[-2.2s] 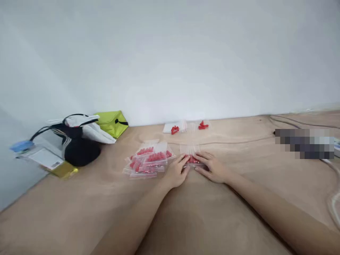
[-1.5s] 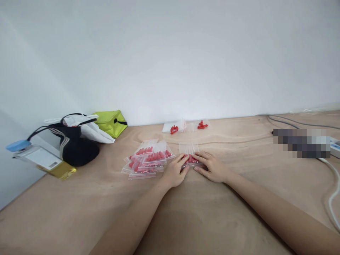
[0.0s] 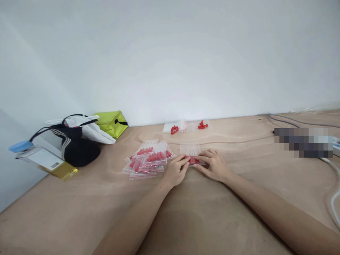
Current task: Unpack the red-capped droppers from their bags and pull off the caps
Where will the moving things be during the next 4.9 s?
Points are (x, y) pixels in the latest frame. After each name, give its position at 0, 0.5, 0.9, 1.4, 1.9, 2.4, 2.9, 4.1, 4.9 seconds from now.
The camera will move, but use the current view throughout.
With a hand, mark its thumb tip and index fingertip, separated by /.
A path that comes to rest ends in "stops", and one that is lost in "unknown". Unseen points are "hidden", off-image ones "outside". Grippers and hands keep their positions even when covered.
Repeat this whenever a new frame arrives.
clear zip bag: (191, 156) (189, 156) (195, 153) (196, 152) (189, 155) (200, 166) (197, 168) (194, 167) (195, 166)
bunch of red-capped droppers: hidden hidden hidden hidden hidden hidden hidden (201, 163) (215, 157)
left hand: (188, 163)/(191, 158) (191, 165)/(190, 158) (190, 162)/(188, 159) (187, 163)/(185, 156) (187, 168)/(188, 159) (193, 166)/(194, 160) (193, 174)/(195, 161) (189, 171)/(190, 161) (188, 171)/(190, 160)
right hand: (195, 167)/(194, 159) (194, 162)/(193, 165) (194, 161)/(194, 165) (193, 163)/(190, 163) (203, 158)/(198, 155) (213, 161)/(209, 159) (204, 168)/(204, 167) (197, 168)/(199, 164) (218, 159)/(217, 155)

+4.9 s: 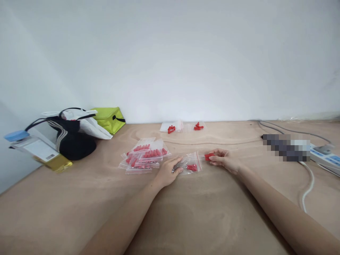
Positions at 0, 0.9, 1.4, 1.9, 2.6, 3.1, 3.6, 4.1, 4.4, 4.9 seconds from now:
clear zip bag: (189, 164) (187, 162) (187, 162) (188, 162) (187, 166) (188, 165) (189, 164) (189, 165) (190, 165) (192, 171)
bunch of red-capped droppers: (208, 157) (210, 148) (207, 149) stops
bunch of red-capped droppers: (191, 168) (191, 168) (191, 168) (191, 168) (192, 169) (197, 163) (223, 143) (212, 148) (212, 149) (214, 150)
left hand: (182, 168)/(184, 159) (180, 167)/(182, 158) (180, 167)/(182, 158) (181, 168)/(182, 158) (182, 170)/(185, 161) (181, 170)/(184, 160) (181, 169)/(184, 160) (181, 171)/(187, 164) (182, 170)/(186, 165) (185, 180)/(190, 170)
right hand: (210, 159)/(210, 154) (207, 149)/(212, 150) (204, 153)/(211, 151) (200, 160)/(202, 159) (194, 174)/(193, 173) (199, 164)/(198, 163) (226, 147)/(225, 143) (216, 154)/(209, 151) (216, 155)/(210, 152) (197, 166)/(200, 158)

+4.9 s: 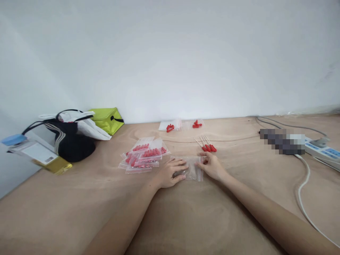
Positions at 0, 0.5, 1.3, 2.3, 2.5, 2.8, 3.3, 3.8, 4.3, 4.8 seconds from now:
clear zip bag: (191, 169) (214, 146) (225, 147) stops
clear zip bag: (160, 147) (160, 147) (164, 145) (180, 151) (181, 152) (181, 151) (181, 151) (181, 150) (183, 154) (187, 158)
left hand: (184, 178)/(189, 168) (172, 158)/(174, 153) (167, 152)/(168, 155) (183, 162)/(184, 164) (183, 164)/(182, 164) (184, 163)/(183, 163) (185, 161)/(187, 162) (182, 160)/(184, 162) (179, 156)/(178, 157) (186, 164)/(185, 155)
right hand: (196, 164)/(199, 156) (220, 142)/(225, 137) (227, 144)/(232, 141) (193, 161)/(190, 161) (192, 162)/(190, 163) (190, 162)/(187, 163) (190, 161)/(188, 163) (187, 161)/(186, 164) (193, 164)/(192, 167) (199, 158)/(198, 159)

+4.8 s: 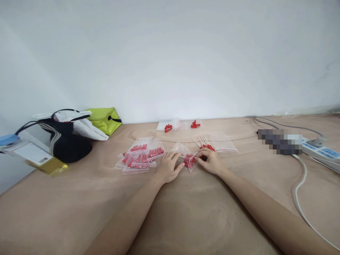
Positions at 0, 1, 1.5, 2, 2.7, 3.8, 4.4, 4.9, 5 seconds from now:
clear zip bag: (185, 158) (183, 163) (183, 163) (183, 162) (183, 162) (185, 163) (186, 168) stops
bunch of red-capped droppers: hidden (189, 159) (190, 159) (192, 159) (227, 138) (195, 146) stops
left hand: (184, 164)/(183, 155) (179, 166)/(181, 159) (179, 165)/(180, 159) (179, 165)/(183, 159) (178, 165)/(181, 159) (179, 167)/(180, 161) (179, 171)/(181, 164) (182, 176)/(184, 165) (182, 176)/(184, 165)
right hand: (197, 158)/(196, 160) (189, 165)/(188, 162) (188, 164)/(189, 163) (193, 159)/(195, 159) (229, 140)/(228, 139) (195, 153)/(194, 152) (195, 164)/(194, 164) (194, 168)/(196, 169) (195, 172)/(197, 172)

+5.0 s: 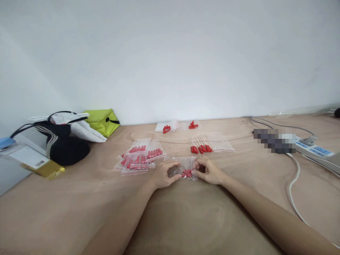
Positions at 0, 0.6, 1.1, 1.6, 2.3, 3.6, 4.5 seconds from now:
clear zip bag: (185, 169) (184, 169) (184, 169) (184, 169) (186, 168) (187, 172) (219, 143)
bunch of red-capped droppers: (186, 173) (189, 171) (192, 172) (193, 170) (217, 133) (202, 147) hidden
left hand: (181, 176)/(182, 166) (181, 175)/(182, 165) (180, 175)/(182, 164) (180, 175)/(182, 164) (180, 177)/(183, 166) (181, 183)/(186, 172) (157, 160)/(158, 152)
right hand: (193, 172)/(195, 172) (193, 175)/(193, 173) (196, 180)/(194, 173) (194, 176)/(191, 173) (220, 137)/(220, 135) (191, 163)/(194, 160) (229, 139)/(232, 141)

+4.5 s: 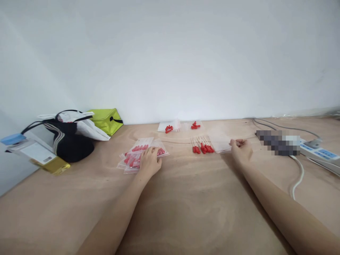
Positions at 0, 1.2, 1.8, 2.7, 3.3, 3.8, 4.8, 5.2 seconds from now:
clear zip bag: (158, 150) (178, 150) (178, 150) (178, 149) (177, 149) (178, 150) (181, 161) (180, 161)
left hand: (159, 158)/(161, 151) (179, 158)/(181, 160) (177, 159)/(178, 161) (181, 158)/(182, 160) (179, 156)/(180, 159) (177, 154)/(177, 152) (177, 169)/(183, 154) (174, 165)/(181, 154)
right hand: (232, 140)/(235, 142) (188, 157)/(188, 159) (189, 160)/(186, 160) (184, 158)/(182, 159) (183, 158)/(181, 161) (186, 160)/(185, 163) (189, 166)/(184, 159) (187, 165)/(183, 160)

